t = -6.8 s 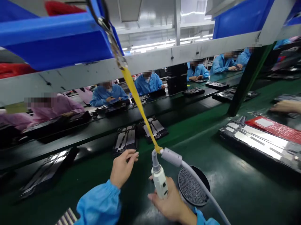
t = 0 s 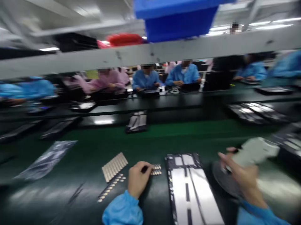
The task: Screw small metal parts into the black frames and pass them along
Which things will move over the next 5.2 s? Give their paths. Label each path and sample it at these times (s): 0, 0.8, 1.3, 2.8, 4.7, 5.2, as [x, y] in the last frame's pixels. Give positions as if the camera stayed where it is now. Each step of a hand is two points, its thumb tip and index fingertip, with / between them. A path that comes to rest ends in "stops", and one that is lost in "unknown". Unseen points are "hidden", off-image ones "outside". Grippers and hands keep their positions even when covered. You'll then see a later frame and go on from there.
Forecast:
white electric screwdriver: [252, 153] [243, 150] [243, 153] [187, 152] hidden hidden
black frame with silver panels: [192, 189] [192, 189] [192, 189] [192, 189] [158, 122] [146, 121]
black frame with silver panels: [245, 113] [245, 113] [245, 113] [245, 113] [245, 113] [206, 114]
short strip of small metal parts: [153, 169] [148, 171] [145, 169] stops
left hand: [154, 167]/[154, 168] [164, 168]/[163, 165] [168, 174]/[171, 172] [162, 165]/[165, 162] [178, 134]/[182, 129] [201, 125]/[206, 120]
right hand: [222, 153]/[230, 152] [219, 149]/[225, 148] [202, 151]/[210, 145] [166, 160]/[172, 157] unknown

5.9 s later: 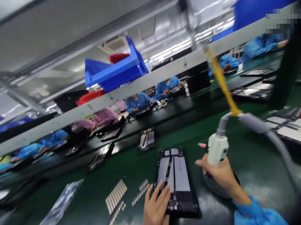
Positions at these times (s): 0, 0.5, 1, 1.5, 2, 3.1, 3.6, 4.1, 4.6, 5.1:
white electric screwdriver: [217, 150] [209, 153] [202, 160] [200, 164] [214, 153] [210, 159] [201, 165] [189, 172] [160, 167] [159, 168]
black frame with silver panels: [175, 180] [179, 197] [183, 217] [184, 212] stops
right hand: [195, 161]/[199, 156] [193, 161]/[198, 162] [187, 169]/[188, 160] [185, 173]/[189, 172] [195, 158]/[200, 152] [192, 160]/[203, 169] unknown

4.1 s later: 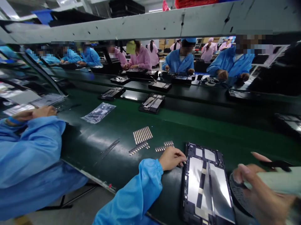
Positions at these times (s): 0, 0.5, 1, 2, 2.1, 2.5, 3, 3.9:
white electric screwdriver: [280, 181] [220, 147] [213, 146] [207, 149] [220, 149] outside [281, 169] [220, 142]
short strip of small metal parts: [164, 146] [164, 146] [164, 146] [166, 147] [166, 146] [170, 150] [172, 151] [162, 147]
left hand: [186, 160]/[187, 161] [190, 162]/[192, 165] [187, 162]/[189, 163] [172, 145]/[173, 144] [168, 145]/[166, 140] [173, 149]/[169, 147] [171, 150]/[171, 152] [177, 150]/[179, 151]
right hand: [238, 164]/[252, 154] [190, 148]/[196, 138] [185, 148]/[190, 142] [183, 149]/[186, 154] [189, 150]/[195, 142] [257, 164]/[272, 166] [242, 158]/[250, 155] [195, 142]/[201, 138]

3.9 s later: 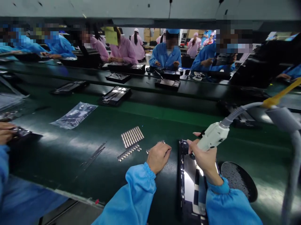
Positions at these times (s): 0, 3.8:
white electric screwdriver: [213, 137] [221, 148]
black frame with silver panels: [240, 116] [204, 117]
left hand: [170, 149]/[172, 150] [185, 122]/[191, 118]
right hand: [189, 139]/[194, 134] [212, 162]/[213, 143]

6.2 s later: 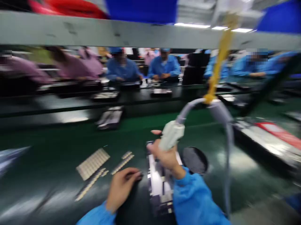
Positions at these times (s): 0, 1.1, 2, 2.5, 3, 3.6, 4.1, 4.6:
white electric screwdriver: [170, 136] [152, 138] [157, 142] [198, 135] [195, 136] [148, 137] [147, 137] [146, 141]
left hand: [141, 173]/[141, 176] [147, 162]/[143, 160] [148, 163]/[142, 165] [148, 166]/[141, 170] [146, 161]/[141, 168] [147, 160]/[143, 166] stops
right hand: [146, 147]/[151, 131] [133, 149]/[137, 137] [137, 152]/[141, 142] [180, 138]/[184, 132] [178, 139]/[182, 134] [129, 148]/[134, 139] [129, 151]/[134, 139] [129, 153]/[135, 145]

